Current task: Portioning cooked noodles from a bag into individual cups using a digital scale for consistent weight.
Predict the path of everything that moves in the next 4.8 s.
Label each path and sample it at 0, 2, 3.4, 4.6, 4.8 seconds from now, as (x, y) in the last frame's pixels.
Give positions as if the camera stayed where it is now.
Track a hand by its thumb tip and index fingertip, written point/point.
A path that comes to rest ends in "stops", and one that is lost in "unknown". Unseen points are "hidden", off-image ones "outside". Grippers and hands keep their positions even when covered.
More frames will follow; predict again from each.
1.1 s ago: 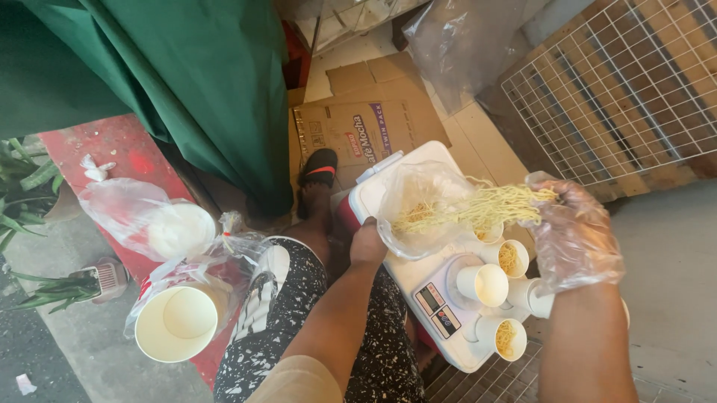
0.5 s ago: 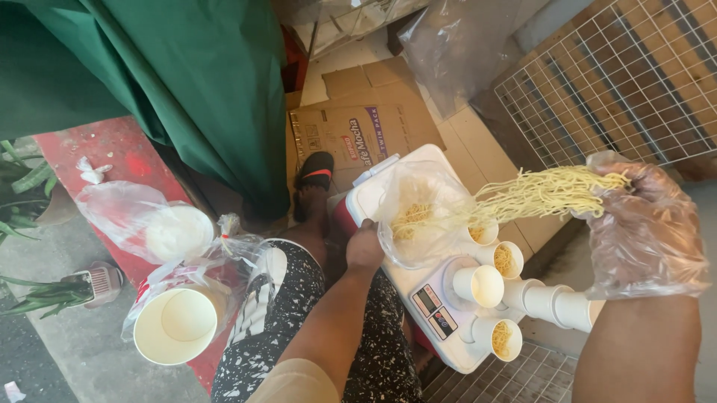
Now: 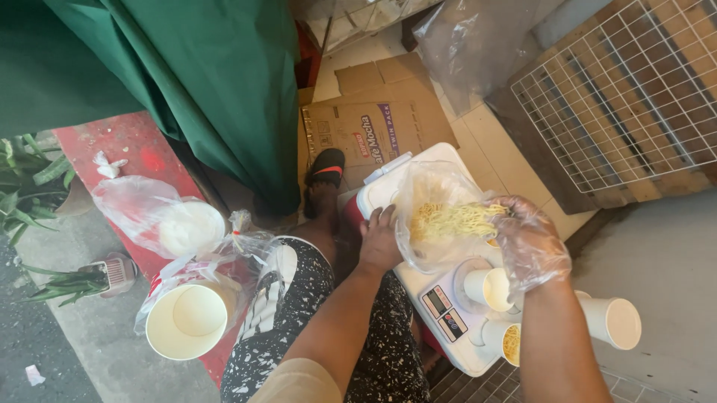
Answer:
large handful of yellow noodles: (465, 219) (684, 281) (489, 283) stops
left hand: (408, 243)/(404, 220) (363, 318)/(361, 271) (329, 333)/(327, 315) stops
right hand: (493, 222)/(489, 200) outside (531, 291)/(528, 280) (508, 268)/(506, 265) (488, 248)/(484, 248)

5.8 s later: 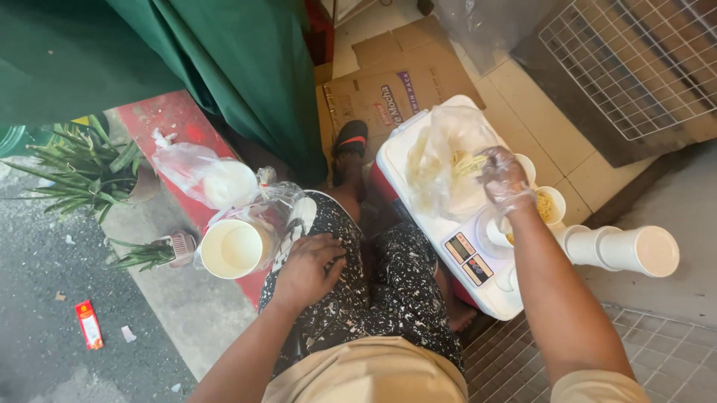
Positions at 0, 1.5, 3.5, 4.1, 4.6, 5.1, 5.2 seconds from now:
small handful of yellow noodles: (468, 166) (483, 158) (651, 97) (500, 158) (491, 172) (485, 170) (499, 167)
left hand: (344, 261)/(344, 252) (429, 189)/(429, 187) (456, 195)/(444, 163) (432, 197)/(426, 198) (443, 215)/(435, 206) (443, 209)/(441, 199) (442, 208)/(439, 199)
right hand: (484, 164)/(476, 157) (498, 151)/(498, 139) outside (509, 151)/(511, 136) (491, 168)/(494, 153) (500, 166)/(511, 153) (512, 162)/(524, 150)

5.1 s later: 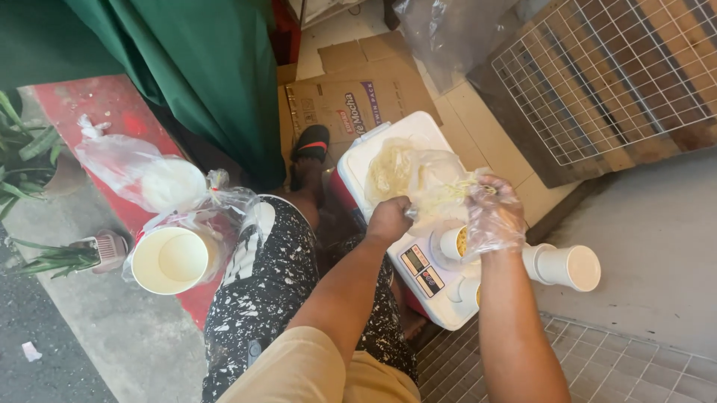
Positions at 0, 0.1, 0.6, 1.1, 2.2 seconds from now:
small handful of yellow noodles: (457, 190) (470, 188) (569, 193) (499, 239) (480, 241)
left hand: (409, 222)/(408, 213) (408, 221)/(406, 213) (403, 214)/(396, 211) (394, 249)/(381, 213) (315, 259)/(310, 249)
right hand: (470, 187)/(481, 175) (481, 184)/(492, 173) (598, 196)/(623, 184) (505, 239)/(507, 227) (520, 239)/(520, 232)

